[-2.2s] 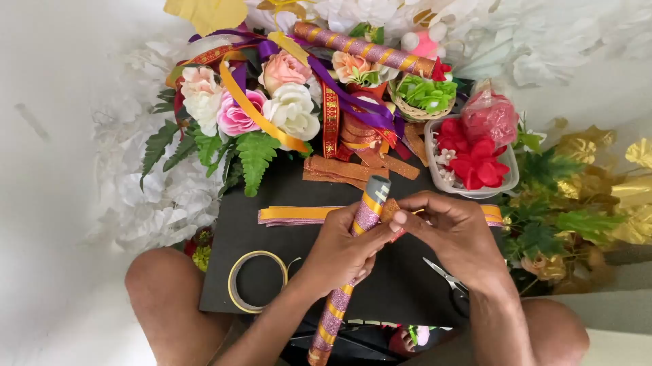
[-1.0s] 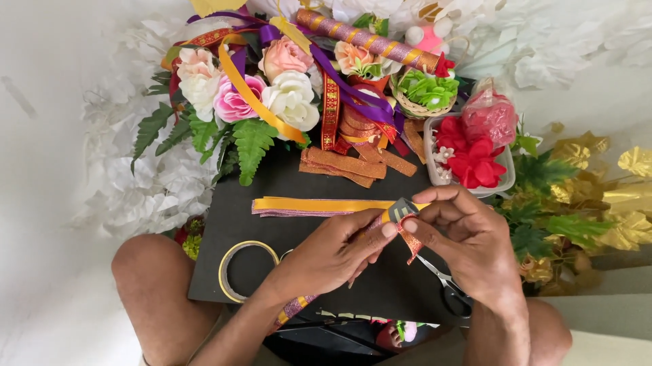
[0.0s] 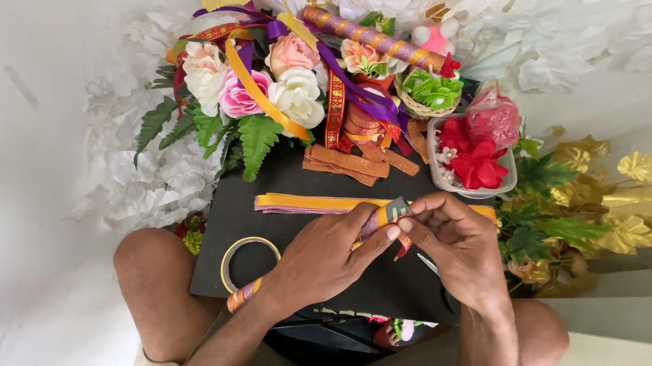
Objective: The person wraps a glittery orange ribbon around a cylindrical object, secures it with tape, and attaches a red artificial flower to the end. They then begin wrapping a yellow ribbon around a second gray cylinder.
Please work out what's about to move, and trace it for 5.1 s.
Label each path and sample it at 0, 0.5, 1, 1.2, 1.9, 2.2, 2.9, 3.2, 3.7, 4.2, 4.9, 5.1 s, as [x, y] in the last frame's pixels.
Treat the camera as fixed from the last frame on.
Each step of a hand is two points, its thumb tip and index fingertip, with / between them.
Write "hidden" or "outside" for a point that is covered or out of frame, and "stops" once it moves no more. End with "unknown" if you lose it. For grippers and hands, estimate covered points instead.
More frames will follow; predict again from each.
purple and yellow striped tube: [319, 254] [312, 253] [285, 249] [285, 250] [290, 262] [297, 269] stops
glittery orange ribbon strip: [403, 242] [397, 239] [372, 228] [375, 230] [383, 250] [393, 264] [390, 259] [390, 260] [387, 255] stops
small piece of tape: hidden hidden [376, 317] [376, 317] [392, 317] [414, 279] [390, 253] [389, 251] [388, 248] [387, 245] [388, 242] [389, 239]
left hand: [396, 234]/[377, 234] [389, 230]/[373, 233] [361, 228]/[349, 234] [361, 231]/[353, 235] [374, 252]/[356, 252] [386, 264]/[350, 273] [388, 256]/[350, 267] [386, 259]/[350, 268] [382, 252]/[351, 265] [384, 253]/[346, 265] [383, 253]/[354, 259] [385, 252]/[357, 250]
right hand: [401, 226]/[408, 215] [398, 228]/[404, 216] [411, 283]/[406, 281] [381, 327]/[379, 333] [402, 321]/[400, 322] [425, 285]/[429, 280] [389, 250]/[393, 249] [389, 253]/[392, 250] [387, 249]/[386, 246] [389, 259]/[381, 241] [393, 250]/[384, 236] [388, 241]/[380, 229]

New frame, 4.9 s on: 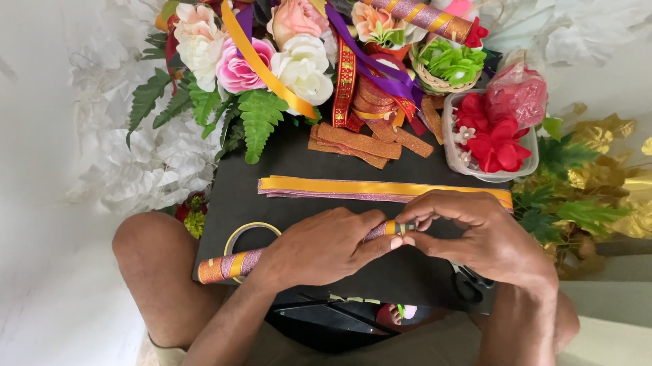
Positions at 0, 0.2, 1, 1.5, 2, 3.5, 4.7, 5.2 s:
purple and yellow striped tube: [307, 249] [305, 253] [311, 253] [357, 241] [366, 263] [371, 266] stops
glittery orange ribbon strip: [406, 239] [405, 241] [406, 242] [431, 208] [434, 206] [424, 199] [422, 196] [426, 201]
small piece of tape: [402, 229] [403, 226] [405, 215] [420, 203] hidden hidden hidden hidden
left hand: [397, 240]/[365, 246] [399, 239]/[367, 237] [397, 238]/[373, 233] [421, 216]/[412, 233] [417, 195]/[418, 229] [410, 184]/[411, 235] [402, 184]/[405, 231] [401, 186]/[404, 240]
right hand: [407, 238]/[398, 223] [401, 228]/[393, 214] [405, 226]/[392, 210] [424, 222]/[422, 226] [437, 208]/[438, 222] [427, 203]/[410, 179] [431, 208]/[431, 219] [428, 209]/[427, 221]

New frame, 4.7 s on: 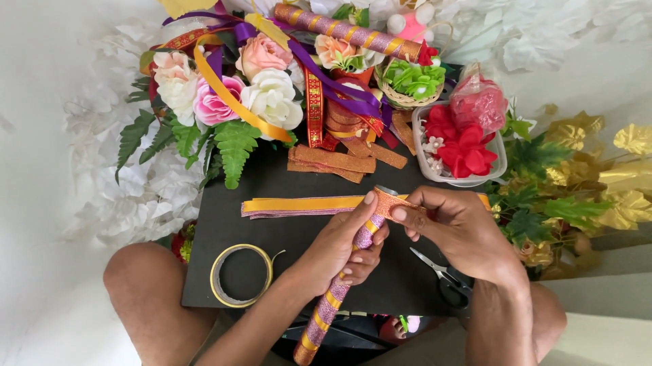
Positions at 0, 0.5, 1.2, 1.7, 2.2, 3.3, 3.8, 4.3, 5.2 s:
left hand: [369, 196]/[377, 240] [368, 197]/[376, 248] [377, 202]/[391, 255] [375, 198]/[375, 250] [372, 195]/[373, 250] [373, 203]/[371, 262] [379, 207]/[380, 253] [369, 197]/[375, 248] [370, 195]/[374, 254]
right hand: [399, 216]/[402, 227] [397, 218]/[398, 228] [396, 219]/[390, 221] [403, 212]/[416, 236] [399, 211]/[411, 234] [396, 224]/[387, 223] [390, 216]/[394, 231] [399, 213]/[412, 237] [393, 214]/[408, 237]

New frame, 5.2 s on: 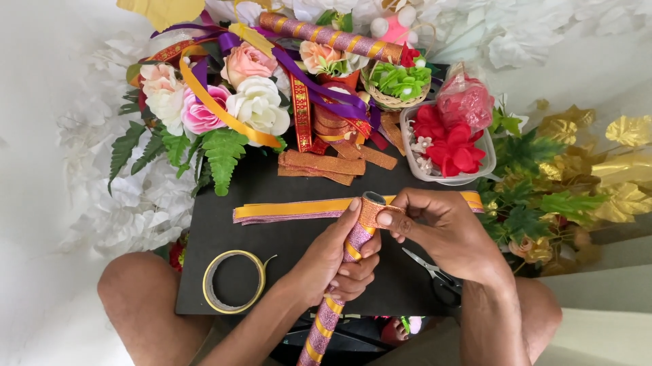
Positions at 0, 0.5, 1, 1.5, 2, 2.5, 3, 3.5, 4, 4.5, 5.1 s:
purple and yellow striped tube: [340, 284] [338, 284] [340, 281] [337, 279] [338, 283] [341, 284] [341, 285] [338, 287] [348, 289] [348, 309] [333, 289]
glittery orange ribbon strip: [374, 212] [372, 214] [374, 208] [370, 207] [370, 208] [372, 212] [371, 213] [368, 215] [390, 215] [400, 228] [372, 211]
left hand: [356, 198]/[362, 255] [358, 200]/[363, 262] [365, 204]/[367, 254] [355, 196]/[363, 248] [355, 195]/[363, 249] [358, 199]/[363, 254] [356, 200]/[362, 256] [356, 205]/[354, 256] [382, 222]/[395, 256] [390, 230]/[397, 269] [363, 216]/[372, 252]
right hand: [379, 216]/[395, 237] [378, 221]/[395, 237] [372, 215]/[391, 237] [378, 212]/[392, 236] [377, 216]/[388, 236] [376, 218]/[389, 238] [376, 218]/[389, 238] [374, 224]/[356, 214] [389, 230]/[389, 230] [411, 235]/[406, 238] [366, 327]/[362, 327]

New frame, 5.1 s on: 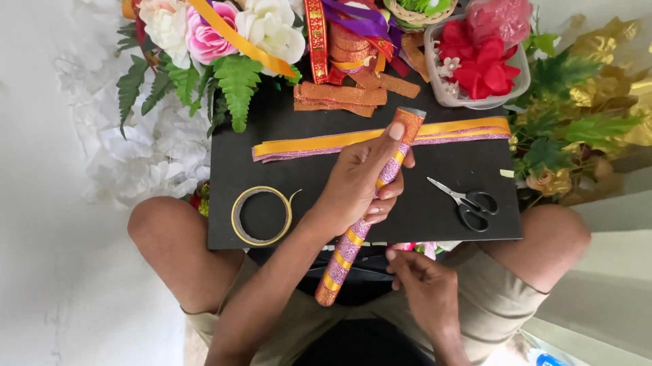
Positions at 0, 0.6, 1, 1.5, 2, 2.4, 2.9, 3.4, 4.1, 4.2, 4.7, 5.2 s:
purple and yellow striped tube: [368, 207] [369, 208] [373, 213] [375, 210] [376, 212] [379, 212] [383, 216] [380, 225] [372, 213] [362, 196] [311, 149] [360, 210]
glittery orange ribbon strip: [407, 124] [408, 125] [415, 132] [415, 133] [416, 133] [419, 136] [422, 142] [430, 148] [398, 124] [353, 98] [223, 101] [266, 248]
small piece of tape: [379, 244] [389, 238] [429, 150] [421, 144] [420, 145] hidden hidden hidden [400, 127] [355, 100] [226, 98] hidden
left hand: [399, 128]/[406, 170] [401, 131]/[404, 170] [413, 134]/[411, 172] [414, 137]/[408, 174] [417, 138]/[410, 175] [416, 139]/[415, 179] [426, 147]/[420, 183] [423, 151]/[423, 194] [375, 118]/[407, 166] [334, 105]/[377, 138] [221, 111]/[264, 109] [323, 88]/[384, 129]
right hand: [391, 254]/[387, 255] [396, 240]/[393, 244] [443, 148]/[439, 158] [433, 138]/[431, 148] [428, 140]/[430, 150] [431, 143]/[430, 154] [432, 149]/[432, 160] [437, 161]/[425, 162] [433, 165]/[403, 161] [416, 195]/[382, 193] [410, 207]/[386, 182] [493, 158]/[455, 158]

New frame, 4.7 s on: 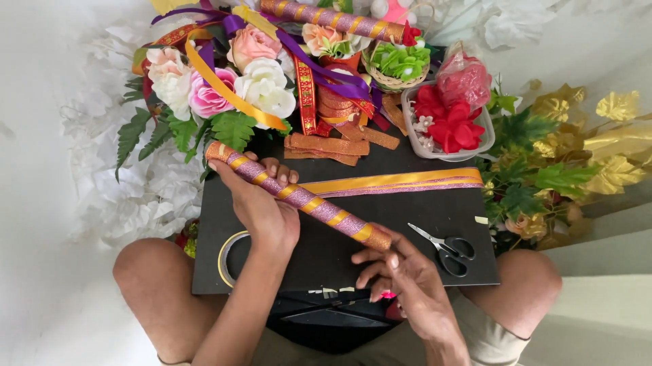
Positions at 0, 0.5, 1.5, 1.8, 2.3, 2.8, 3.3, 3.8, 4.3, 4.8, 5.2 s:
purple and yellow striped tube: [298, 197] [344, 256] [373, 261] [376, 264] [382, 268] [377, 275] [380, 275] [391, 280] stops
glittery orange ribbon strip: [218, 154] [251, 294] hidden hidden hidden hidden hidden hidden hidden hidden hidden
red artificial flower: [455, 127] [455, 127] [455, 127] [454, 124] [470, 111] [412, 200] [423, 215] [438, 227] stops
small white flower pin: hidden hidden [424, 123] [424, 123] [424, 123] [424, 123] [424, 123] [424, 123] [434, 115] [444, 107] [477, 182]
left hand: [216, 162]/[256, 161] [309, 146]/[364, 183] [398, 194]/[406, 230] [404, 198]/[410, 233] [405, 200]/[417, 242] [372, 193]/[408, 257] [401, 219]/[411, 263] [427, 236]/[411, 275] [434, 243]/[420, 274] stops
right hand: [390, 254]/[369, 228] [463, 209]/[431, 207] [459, 155]/[455, 119] [468, 123]/[465, 116] [491, 111]/[481, 109] [444, 228]/[426, 202] [437, 253]/[427, 217] [456, 158]/[451, 139] [432, 126]/[440, 133] [446, 106]/[444, 99] [483, 184]/[473, 175]

